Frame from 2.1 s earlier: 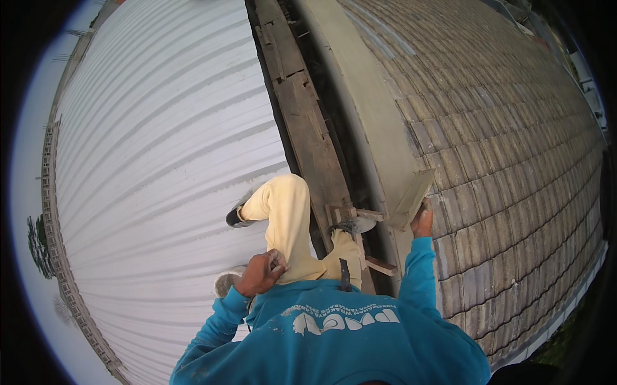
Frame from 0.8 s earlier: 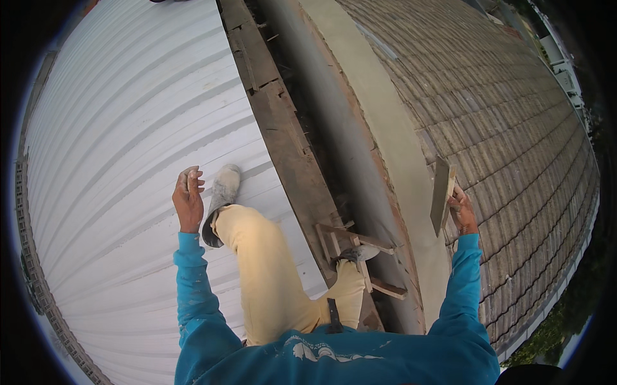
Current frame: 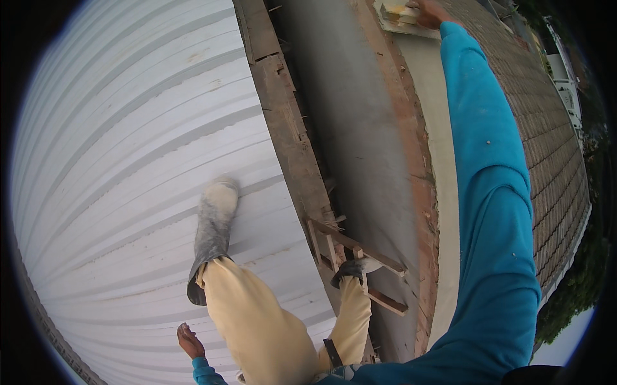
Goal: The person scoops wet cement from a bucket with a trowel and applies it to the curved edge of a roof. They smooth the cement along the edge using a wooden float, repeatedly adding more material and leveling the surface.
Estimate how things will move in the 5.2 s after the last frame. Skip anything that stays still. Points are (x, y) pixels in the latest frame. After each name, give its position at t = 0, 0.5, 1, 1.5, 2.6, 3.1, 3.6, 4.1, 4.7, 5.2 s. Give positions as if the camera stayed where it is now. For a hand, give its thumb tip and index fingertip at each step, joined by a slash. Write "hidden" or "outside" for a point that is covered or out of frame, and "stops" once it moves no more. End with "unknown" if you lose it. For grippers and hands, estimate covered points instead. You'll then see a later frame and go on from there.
wooden float: (405, 16) (432, 96) (401, 18) (435, 107) (430, 329) (417, 344) (436, 300) (433, 321) (429, 330) (438, 179)
left hand: (183, 326)/(184, 323) (184, 315)/(187, 313) (175, 318)/(177, 315) (186, 326)/(186, 321) (173, 331)/(165, 315) (138, 277)/(132, 236) (157, 276)/(142, 194) (198, 243)/(173, 135) (417, 253)/(374, 172) (60, 276)/(64, 208)
right hand: (421, 21)/(406, 4) (453, 90)/(439, 72) (417, 18)/(407, 4) (451, 105)/(437, 88) (428, 338)/(425, 329) (423, 345)/(424, 342) (436, 297)/(439, 300) (436, 316)/(441, 320) (434, 328)/(433, 332) (445, 183)/(447, 182)

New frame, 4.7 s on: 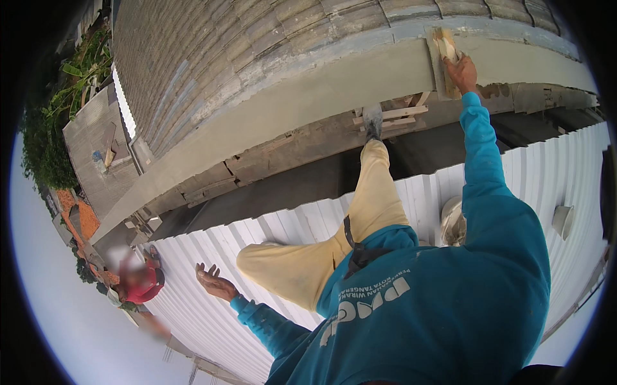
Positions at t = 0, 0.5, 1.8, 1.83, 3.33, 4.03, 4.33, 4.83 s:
wooden float: (445, 63) (215, 160) (270, 129) (258, 140) (320, 97) (411, 65) (234, 133) (406, 77)
left hand: (201, 275)/(199, 265) (231, 329)/(230, 321) (215, 255)/(217, 237) (220, 250)/(222, 233) (236, 230)/(241, 218) (244, 223)/(249, 214) (238, 243)/(243, 228) (237, 229)/(244, 216)
right hand: (440, 57)/(454, 53) (214, 158)/(218, 141) (271, 124)/(289, 115) (254, 138)/(270, 126) (313, 100)/(321, 82) (401, 59)/(421, 58) (227, 141)/(235, 128) (398, 74)/(417, 65)

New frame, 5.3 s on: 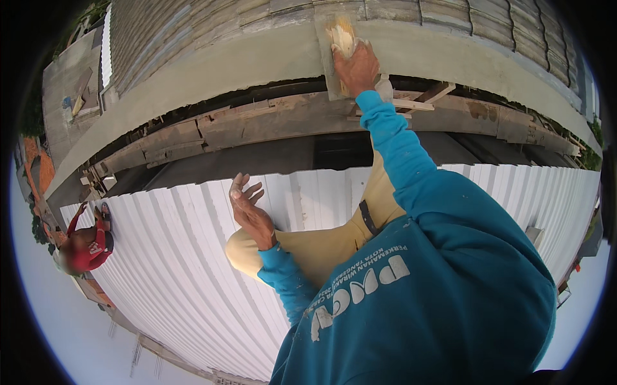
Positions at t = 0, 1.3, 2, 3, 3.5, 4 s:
wooden float: (341, 56) (399, 64) (500, 80) (505, 92) (336, 46) (249, 77)
left hand: (235, 194)/(241, 175) (240, 165)/(243, 163) (244, 169)/(247, 169) (253, 162)/(255, 160) (247, 181)/(253, 167) (238, 190)/(242, 174)
right hand: (335, 49)/(353, 45) (399, 65)/(411, 54) (499, 72)/(505, 75) (506, 86)/(513, 92) (331, 42)/(351, 32) (249, 74)/(264, 56)

